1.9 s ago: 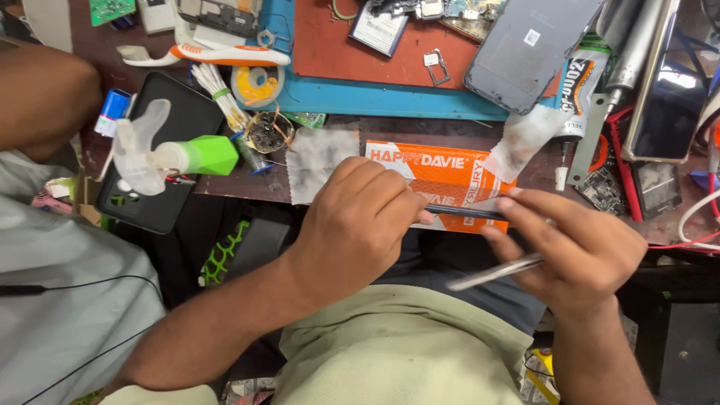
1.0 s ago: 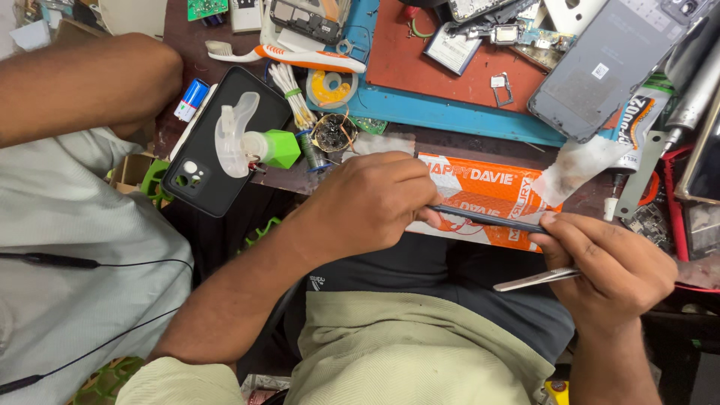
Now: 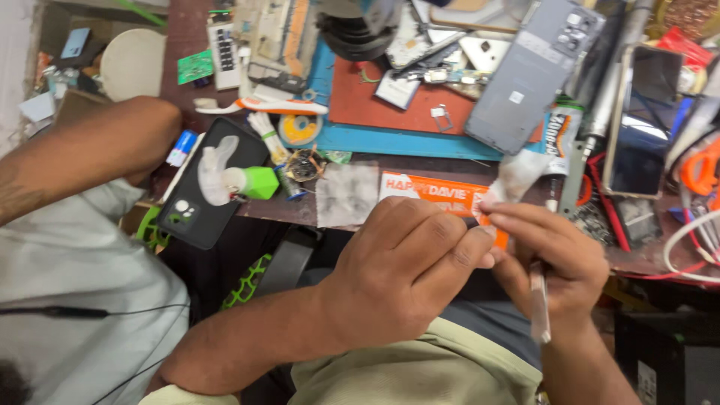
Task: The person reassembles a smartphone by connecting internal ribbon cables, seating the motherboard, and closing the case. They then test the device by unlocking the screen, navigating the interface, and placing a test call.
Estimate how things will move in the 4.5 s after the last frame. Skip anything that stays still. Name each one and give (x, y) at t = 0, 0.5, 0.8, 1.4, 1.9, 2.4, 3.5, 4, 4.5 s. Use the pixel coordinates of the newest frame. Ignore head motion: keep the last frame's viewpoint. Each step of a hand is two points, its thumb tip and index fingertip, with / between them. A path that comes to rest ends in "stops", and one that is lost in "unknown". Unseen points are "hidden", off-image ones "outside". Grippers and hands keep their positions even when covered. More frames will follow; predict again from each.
black smartphone with open back: (467, 225) (471, 236) (474, 234) (490, 225) (499, 190) (506, 179) (450, 220) (441, 218) (450, 215)
metal tweezers: (540, 290) (555, 294) (571, 297) (600, 257) (610, 208) (616, 203) (576, 195) (656, 240) hidden
crumpled white wipe: (518, 177) (518, 177) (518, 177) (518, 177) (518, 177) (518, 177) (568, 178) (657, 81) (657, 81)
orange and white packet: (441, 200) (441, 200) (441, 200) (441, 200) (441, 200) (441, 200) (441, 200) (461, 228) (455, 221)
left hand: (478, 262)/(485, 228) (479, 256)/(471, 216) (483, 256)/(469, 233) (461, 249)/(458, 213) (457, 206)/(474, 182) (461, 187)/(472, 166) (464, 210)/(463, 192) (413, 248)/(439, 182) (468, 257)/(493, 202)
right hand: (486, 245)/(498, 212) (497, 242)/(505, 222) (504, 253)/(519, 210) (536, 251)/(530, 219) (552, 194)/(548, 172) (548, 174)/(549, 163) (575, 191)/(585, 185) (619, 202)/(603, 189) (567, 226)/(558, 206)

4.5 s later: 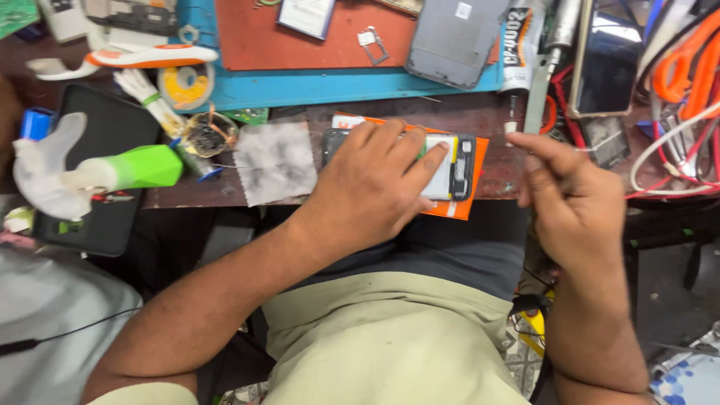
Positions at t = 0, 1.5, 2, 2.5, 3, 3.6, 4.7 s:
black smartphone with open back: (399, 164) (397, 147) stops
metal tweezers: hidden (516, 180) (519, 171) (585, 176) (520, 51) (541, 84) (541, 84)
SIM card tray: (372, 45) (372, 45) (372, 45) (372, 45) (372, 45) (372, 45) (392, 126)
left hand: (425, 207)/(445, 142) (428, 192)/(459, 127) (447, 190)/(459, 113) (421, 283)/(456, 306) (394, 244)/(394, 238) (396, 240)/(398, 231) (374, 140)/(376, 119)
right hand: (528, 157)/(517, 135) (472, 186)/(479, 173) (476, 186)/(482, 168) (602, 148)/(550, 107) (526, 62)/(527, 43) (401, 76)/(402, 54) (409, 133)/(398, 124)

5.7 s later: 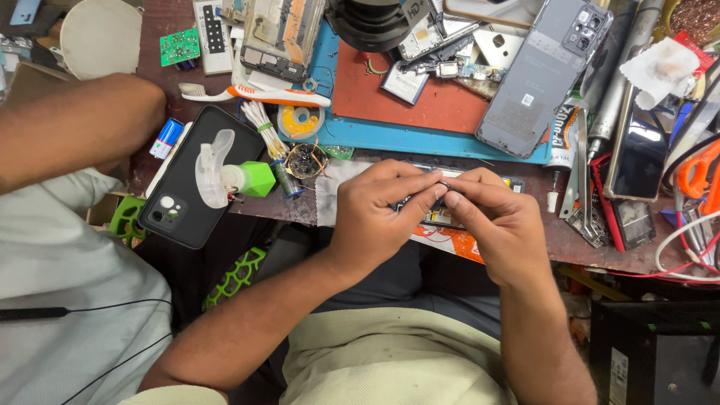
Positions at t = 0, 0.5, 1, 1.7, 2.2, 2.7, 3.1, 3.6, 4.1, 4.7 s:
black smartphone with open back: (452, 200) (452, 200) (452, 200) (458, 200) (458, 205) (497, 207) (481, 212) (463, 198) (481, 181) (558, 234)
SIM card tray: (443, 187) (459, 195) (463, 200) (508, 195) (512, 225) (517, 265) (478, 282) hidden hidden hidden
left hand: (437, 191)/(438, 172) (446, 201)/(437, 193) (446, 210)/(440, 202) (421, 223)/(390, 181) (415, 200)/(405, 186) (428, 229)/(441, 224) (445, 264)/(443, 253) (431, 259)/(437, 245) (443, 242)/(444, 234) (516, 258)/(533, 252)
right hand: (450, 200)/(440, 182) (458, 205)/(457, 189) (462, 208)/(463, 188) (516, 198)/(523, 195) (501, 217)/(510, 215) (521, 257)/(532, 267) (478, 278)/(485, 282) (462, 277)/(464, 263) (460, 240)/(486, 212) (519, 271)/(559, 205)

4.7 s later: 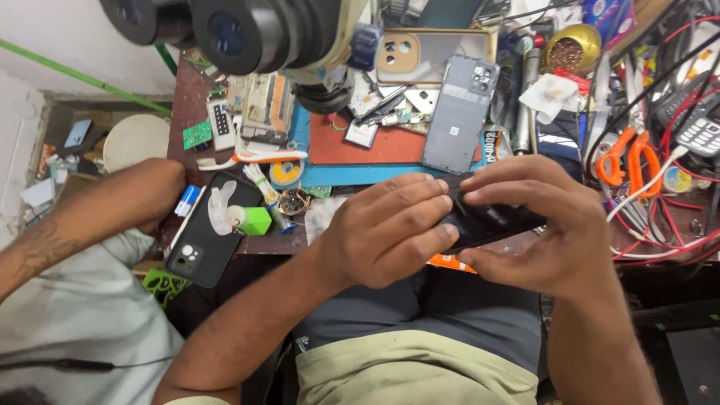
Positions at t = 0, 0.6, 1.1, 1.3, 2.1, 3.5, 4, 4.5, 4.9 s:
black smartphone with open back: (472, 211) (442, 236) (442, 177) (438, 176) (446, 181) (449, 177) (447, 176) (443, 165) (434, 153)
left hand: (446, 235)/(448, 223) (421, 177)/(425, 176) (402, 140)/(424, 128) (401, 140)/(417, 128) (410, 155)/(408, 136) unknown
right hand: (460, 251)/(470, 191) (498, 205)/(419, 240) (476, 172)/(423, 167) (473, 171)/(419, 167) (451, 216)/(431, 185) (445, 220)/(449, 169) (440, 219)/(448, 169) (437, 216)/(445, 158) (438, 207)/(439, 154)

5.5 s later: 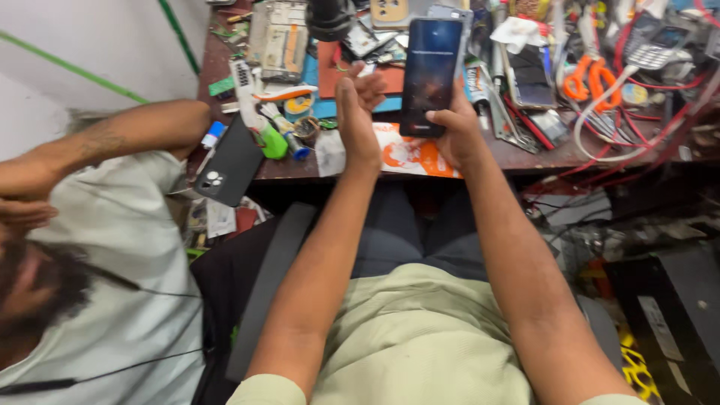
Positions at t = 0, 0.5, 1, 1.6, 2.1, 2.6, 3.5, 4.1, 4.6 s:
black smartphone with open back: (431, 78) (420, 85) (423, 93) (427, 97) (428, 99) (427, 96) stops
left hand: (352, 79)/(370, 63) (365, 79)/(408, 72) (387, 100)/(409, 90) (389, 106)/(414, 98) (388, 106)/(413, 99) (381, 95)/(418, 98) (458, 144)/(412, 79) (526, 299)/(556, 284) (527, 293)/(559, 277)
right hand: (431, 113)/(428, 68) (418, 121)/(420, 78) (424, 125)/(427, 93) (447, 111)/(436, 94) (428, 137)/(428, 110) (443, 111)/(429, 103) (436, 112)/(430, 100) stops

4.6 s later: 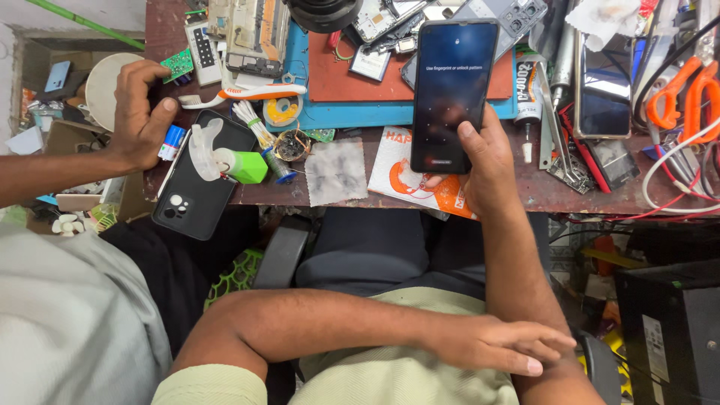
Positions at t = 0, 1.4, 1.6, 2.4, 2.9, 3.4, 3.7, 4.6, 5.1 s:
black smartphone with open back: (452, 97) (453, 131) (451, 120) (482, 108) (478, 98) (466, 99) (469, 97) stops
left hand: (536, 371)/(575, 344) (420, 279)/(404, 266) (415, 276)/(399, 261) (404, 277)/(393, 259) (410, 260)/(400, 243) (418, 269)/(410, 250) (422, 268)/(414, 251) stops
right hand: (465, 126)/(456, 97) (463, 152)/(456, 126) (463, 142)/(453, 117) (521, 115)/(453, 104) (495, 127)/(462, 90) (457, 145)/(467, 86) (461, 139)/(468, 92) (450, 174)/(470, 90) (451, 170)/(475, 88)

